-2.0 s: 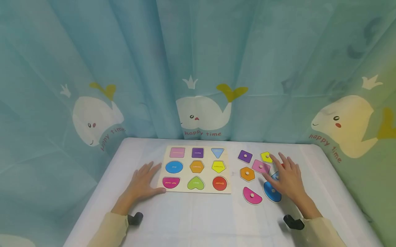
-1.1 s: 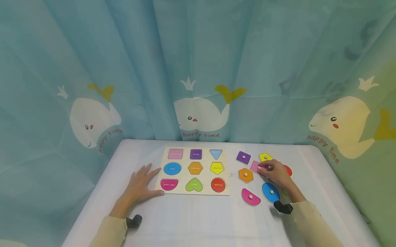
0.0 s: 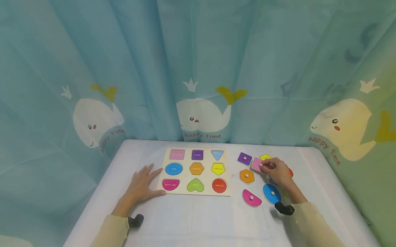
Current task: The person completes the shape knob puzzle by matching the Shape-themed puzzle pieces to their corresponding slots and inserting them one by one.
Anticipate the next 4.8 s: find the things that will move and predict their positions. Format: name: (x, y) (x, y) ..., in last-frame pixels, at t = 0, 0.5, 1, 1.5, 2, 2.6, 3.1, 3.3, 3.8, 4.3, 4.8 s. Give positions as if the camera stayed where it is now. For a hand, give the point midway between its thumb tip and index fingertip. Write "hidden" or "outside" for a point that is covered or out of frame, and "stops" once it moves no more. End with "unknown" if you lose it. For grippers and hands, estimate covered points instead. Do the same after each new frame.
pink rectangle puzzle piece: (260, 165) (249, 157) (230, 151) (216, 149) (197, 150) (180, 154) (176, 154) stops
right hand: (262, 166) (249, 158) (230, 152) (215, 150) (197, 151) (180, 154) (176, 154) (176, 155) (176, 155) (176, 155) (187, 151)

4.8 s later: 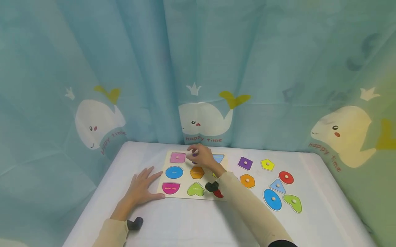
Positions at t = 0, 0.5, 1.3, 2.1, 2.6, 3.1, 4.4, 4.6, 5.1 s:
purple square puzzle piece: (245, 163) (245, 163) (245, 163) (245, 163) (245, 163) (245, 163) (245, 163) (243, 161) (237, 155)
right hand: (187, 154) (207, 155) (230, 152) (246, 155) (246, 161) (247, 163) (246, 164) (245, 162) (238, 156)

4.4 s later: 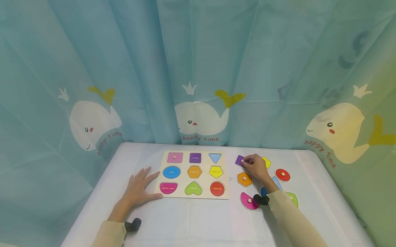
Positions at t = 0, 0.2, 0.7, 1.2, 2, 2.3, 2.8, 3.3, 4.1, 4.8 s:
purple square puzzle piece: (242, 161) (240, 159) (234, 154) (222, 151) (199, 153) (196, 156) stops
right hand: (243, 162) (242, 160) (235, 155) (222, 152) (200, 154) (196, 156) (196, 158) (195, 159) (195, 159) (204, 152)

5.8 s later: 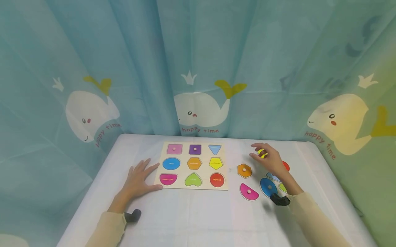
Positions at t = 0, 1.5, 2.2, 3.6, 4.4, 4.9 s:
light blue triangle puzzle piece: (271, 176) (273, 174) (273, 174) (254, 156) (220, 147) (215, 149)
right hand: (251, 151) (275, 174) (275, 176) (256, 157) (222, 147) (216, 148)

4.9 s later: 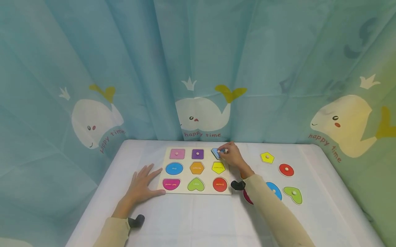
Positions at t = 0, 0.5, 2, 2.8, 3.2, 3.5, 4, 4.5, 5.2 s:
right hand: (218, 152) (218, 153) (224, 155) (249, 162) (262, 169) (271, 181) (273, 192) stops

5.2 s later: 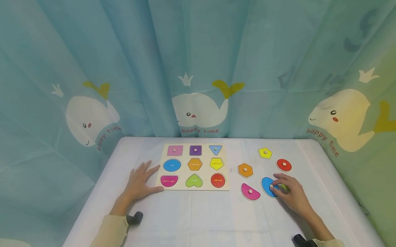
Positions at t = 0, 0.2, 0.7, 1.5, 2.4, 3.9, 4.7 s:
blue oval puzzle piece: (270, 187) (270, 187) (263, 175) (234, 155) (195, 154) (172, 166) (172, 166)
right hand: (272, 188) (272, 187) (264, 175) (234, 154) (195, 154) (171, 165) (171, 164)

